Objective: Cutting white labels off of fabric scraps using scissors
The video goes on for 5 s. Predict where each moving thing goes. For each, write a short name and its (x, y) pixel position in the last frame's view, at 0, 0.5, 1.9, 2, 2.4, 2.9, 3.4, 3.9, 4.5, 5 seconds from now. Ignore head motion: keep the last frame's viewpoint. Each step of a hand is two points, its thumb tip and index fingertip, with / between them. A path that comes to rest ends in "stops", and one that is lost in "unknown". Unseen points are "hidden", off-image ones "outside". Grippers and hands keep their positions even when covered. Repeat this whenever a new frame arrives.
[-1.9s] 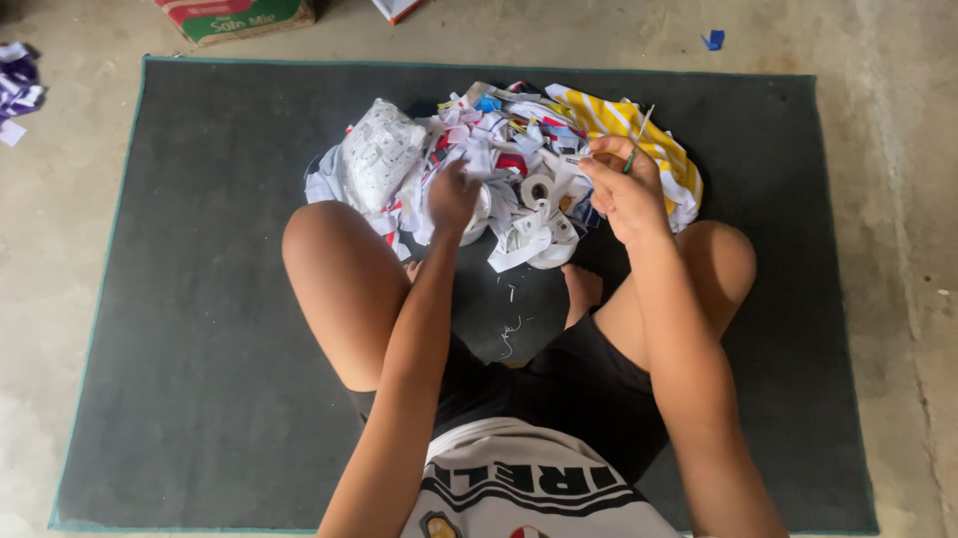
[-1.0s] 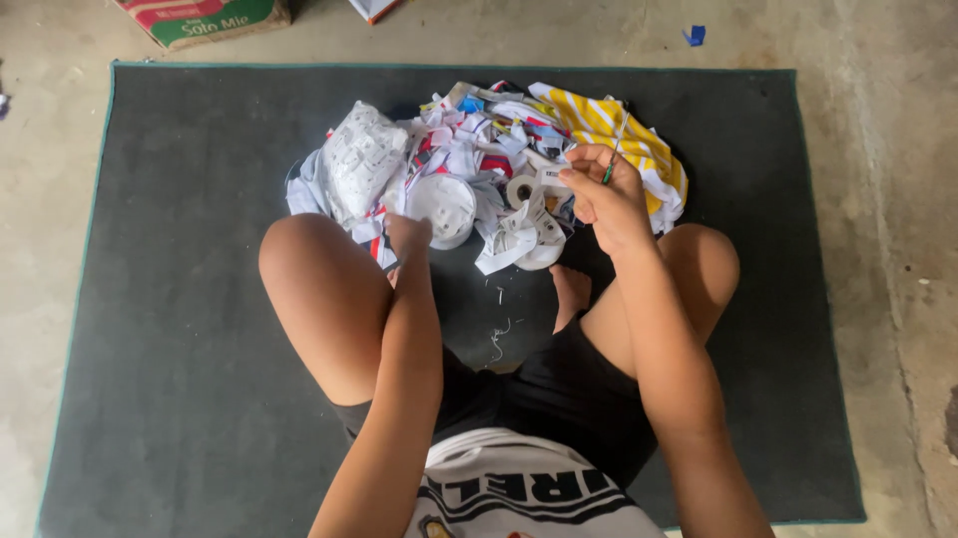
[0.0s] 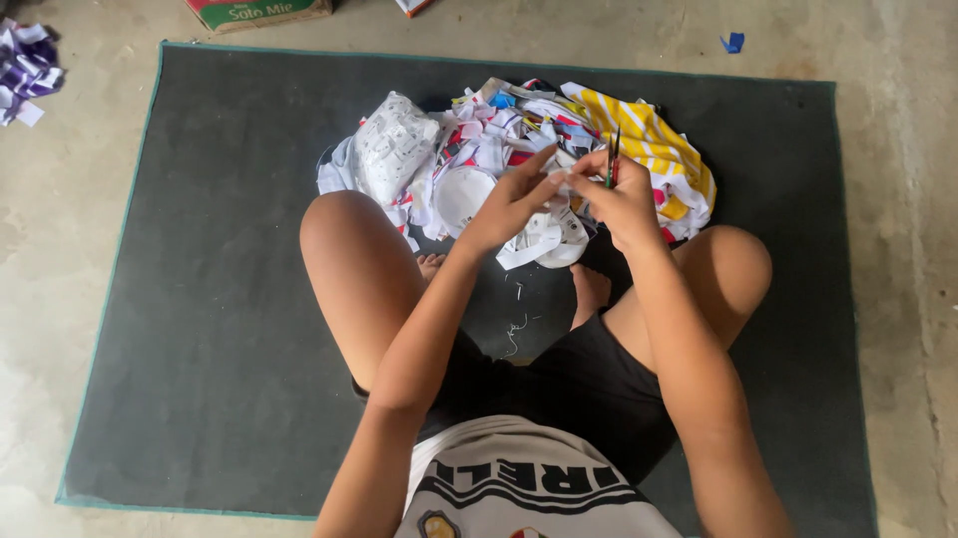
thread snips with red and green handles: (612, 161) (605, 166) (599, 168) (604, 172) (587, 176) (584, 182) stops
long white printed label strip: (555, 188) (537, 170) (547, 192) (548, 188) (547, 196) (550, 201) stops
left hand: (566, 174)/(562, 146) (537, 162)/(536, 128) (550, 180)/(554, 140) (551, 181)/(552, 142) (553, 188)/(554, 142) (558, 196)/(564, 153) stops
right hand: (571, 175)/(577, 167) (570, 168)/(582, 160) (562, 172)/(569, 172) (574, 166)/(592, 175) (575, 183)/(599, 189) (578, 186)/(595, 196) stops

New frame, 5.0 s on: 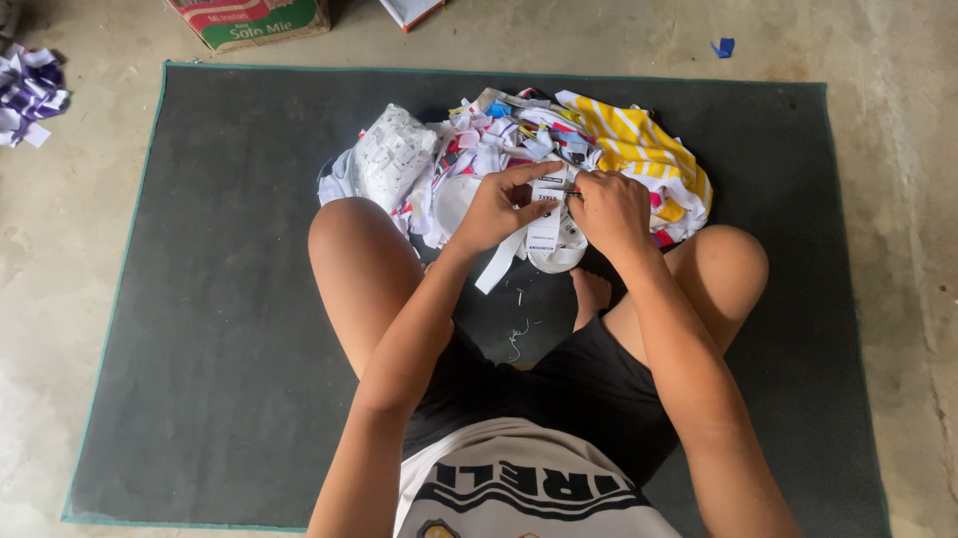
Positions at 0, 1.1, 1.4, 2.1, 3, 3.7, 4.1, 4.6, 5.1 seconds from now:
thread snips with red and green handles: (573, 193) (571, 187) (606, 162) (658, 150) (652, 154) (648, 152) (597, 175) (597, 176) (592, 187)
long white printed label strip: (545, 214) (544, 214) (546, 234) (566, 197) (558, 197) (564, 200) (545, 177) (533, 183) (550, 199)
small white label piece: hidden hidden (551, 198) hidden (464, 221) hidden hidden hidden hidden
left hand: (554, 208)/(562, 166) (553, 206)/(557, 162) (562, 216)/(571, 174) (470, 192)/(474, 186) (462, 209)/(457, 208) (530, 150)/(526, 150) (553, 159)/(552, 128) (540, 188)/(536, 123) (555, 188)/(562, 133)
right hand: (574, 197)/(585, 196) (570, 194)/(583, 195) (571, 178)/(574, 175) (607, 158)/(622, 142) (603, 161)/(615, 143) (601, 159)/(615, 142) (558, 186)/(569, 175) (564, 176)/(583, 177) (558, 191)/(575, 201)

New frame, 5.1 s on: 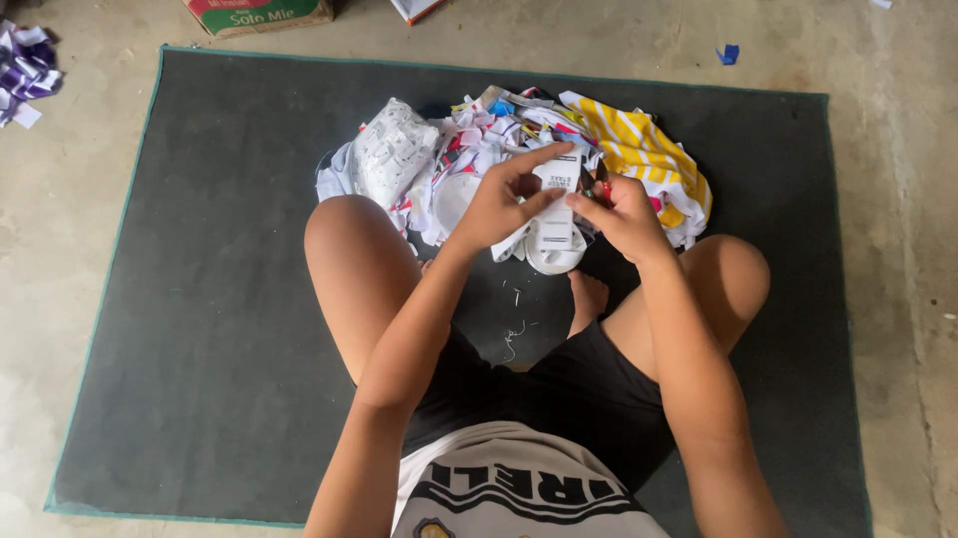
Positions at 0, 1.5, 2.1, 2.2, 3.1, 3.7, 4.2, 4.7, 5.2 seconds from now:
thread snips with red and green handles: (599, 190) (594, 185) (593, 185) (593, 185) (592, 186) (590, 186) (589, 187) (615, 158) (635, 160)
long white printed label strip: (557, 200) (559, 209) (561, 208) (560, 208) (560, 211) (560, 213) (560, 216) (560, 236) (556, 203)
small white label piece: hidden hidden hidden hidden hidden hidden hidden (571, 200) (534, 178)
left hand: (563, 190)/(573, 134) (568, 205)/(581, 158) (568, 205)/(582, 157) (567, 205)/(582, 158) (570, 208)/(582, 161) (573, 209)/(584, 162) (573, 210)/(585, 162) (574, 216)/(587, 171) (550, 191)/(555, 145)
right hand: (564, 192)/(581, 204) (611, 161)/(606, 194) (610, 162)/(605, 195) (611, 162)/(605, 195) (607, 163)/(606, 197) (603, 164)/(605, 197) (604, 163)/(604, 195) (583, 169)/(596, 152) (593, 171)/(617, 147)

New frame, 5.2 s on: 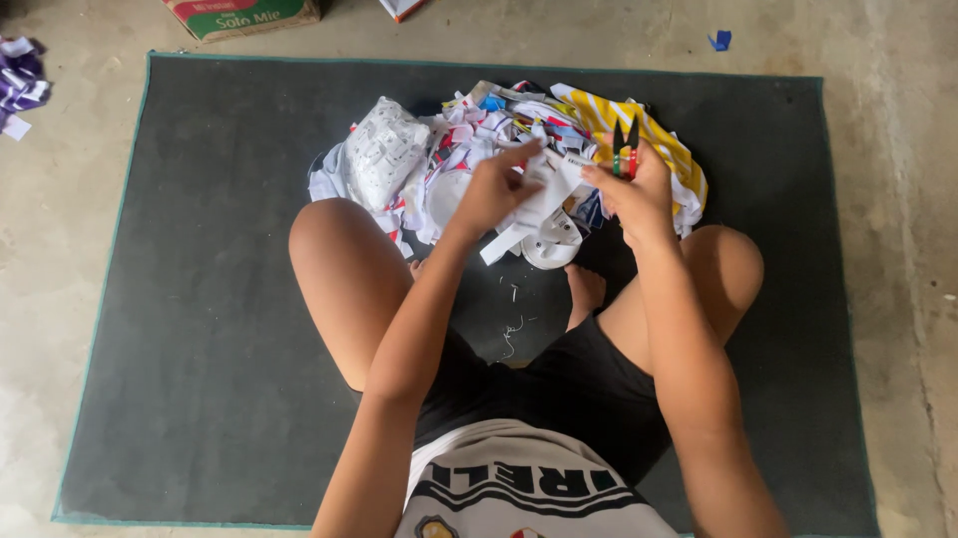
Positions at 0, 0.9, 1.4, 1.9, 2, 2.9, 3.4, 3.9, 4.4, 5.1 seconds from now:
thread snips with red and green handles: (624, 152) (627, 160) (621, 162) (623, 161) (625, 158) (574, 199) (588, 185) (596, 179) (587, 187) (584, 189)
long white printed label strip: (546, 199) (544, 195) (537, 188) (533, 195) (542, 191) (522, 175) (545, 206) (545, 207) (550, 211) (551, 212)
small white label piece: (524, 175) (451, 201) (456, 217) hidden hidden hidden hidden hidden hidden hidden
left hand: (540, 187)/(544, 141) (450, 204)/(450, 202) (449, 199)/(442, 201) (446, 181)/(433, 173) (475, 157)/(463, 149) (528, 159)/(516, 115) (558, 197)/(567, 152) (558, 197)/(564, 153) (563, 207)/(572, 160) (564, 206)/(574, 161)
right hand: (583, 166)/(607, 140) (586, 174)/(609, 145) (579, 175)/(600, 142) (583, 175)/(605, 146) (584, 171)/(607, 142) (543, 211)/(549, 156) (577, 185)/(600, 195) (597, 177)/(612, 188) (590, 187)/(599, 196) (589, 188)/(596, 193)

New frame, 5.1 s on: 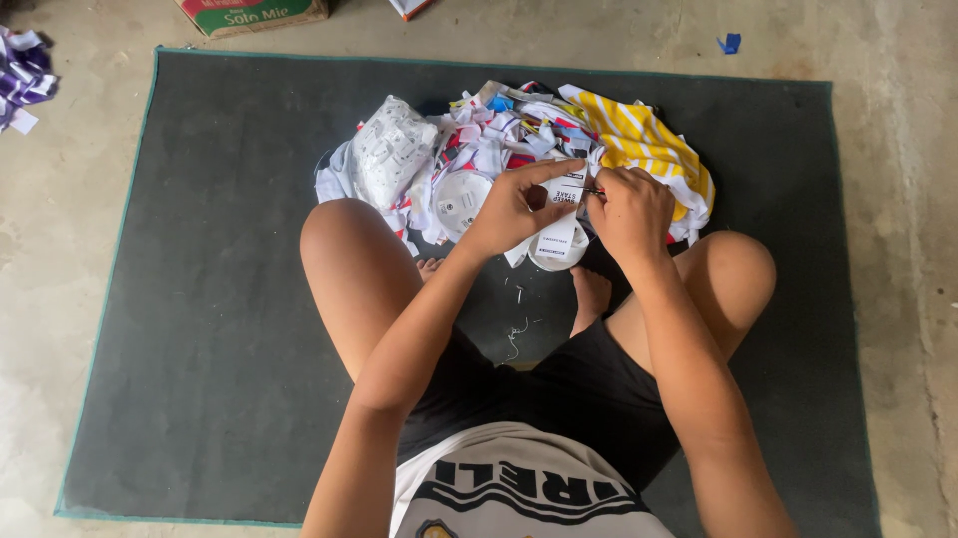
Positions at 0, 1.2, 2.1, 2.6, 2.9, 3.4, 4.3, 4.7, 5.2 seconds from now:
thread snips with red and green handles: (593, 191) (590, 188) (584, 188) (623, 162) (630, 161) (653, 159) (650, 159) (655, 160) (636, 160)
long white printed label strip: (560, 215) (560, 217) (561, 220) (556, 234) (559, 210) (573, 196) (567, 189) (570, 189) (571, 197)
small white label piece: hidden hidden hidden (562, 200) hidden hidden (467, 199) (474, 199) hidden
left hand: (573, 209)/(584, 164) (575, 210)/(583, 165) (576, 213)/(584, 169) (576, 210)/(588, 165) (569, 207)/(583, 170) (487, 171)/(490, 168) (453, 201)/(443, 200) (459, 194)/(448, 191) (572, 172)/(565, 124)
right hand: (597, 191)/(604, 196) (597, 192)/(603, 196) (593, 195)/(598, 194) (590, 173)/(594, 183) (589, 175)/(593, 174) (610, 163)/(614, 164) (605, 168)/(609, 165) (612, 166)/(617, 163) (597, 166)/(601, 167)

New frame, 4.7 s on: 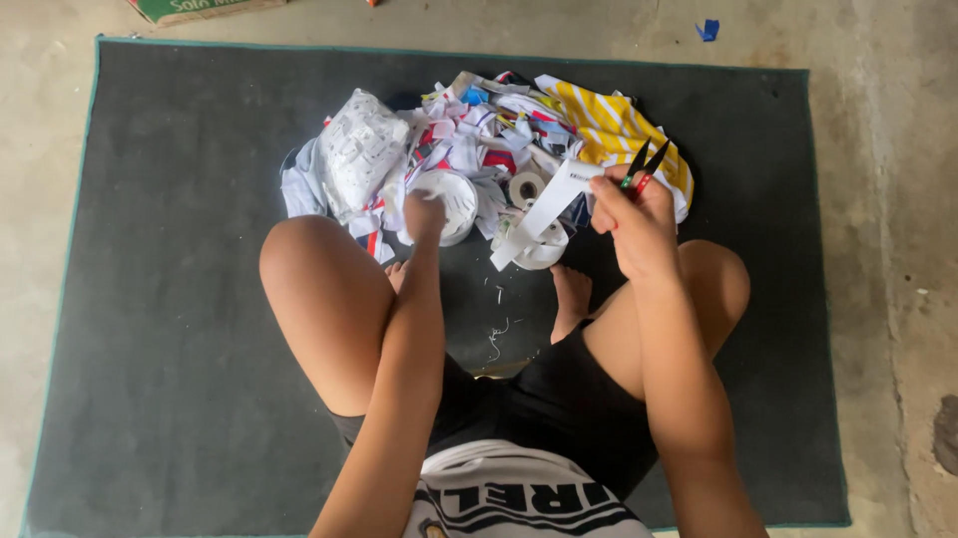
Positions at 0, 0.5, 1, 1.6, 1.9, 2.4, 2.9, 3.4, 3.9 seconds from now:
thread snips with red and green handles: (639, 173) (620, 172) (568, 198) (575, 192) (566, 200) (562, 205) stops
long white printed label strip: (551, 203) (552, 213) (518, 182) (507, 197) (522, 217) (528, 225) stops
left hand: (437, 197)/(425, 194) (553, 191)/(545, 137) (524, 180)/(517, 135) (517, 198)/(512, 148) (535, 218)/(538, 165) (541, 227)/(547, 175) stops
right hand: (595, 179)/(599, 176) (579, 179)/(583, 179) (534, 205)/(538, 205) (541, 197)/(562, 203) (562, 202)/(578, 204) (565, 206)/(572, 213) stops

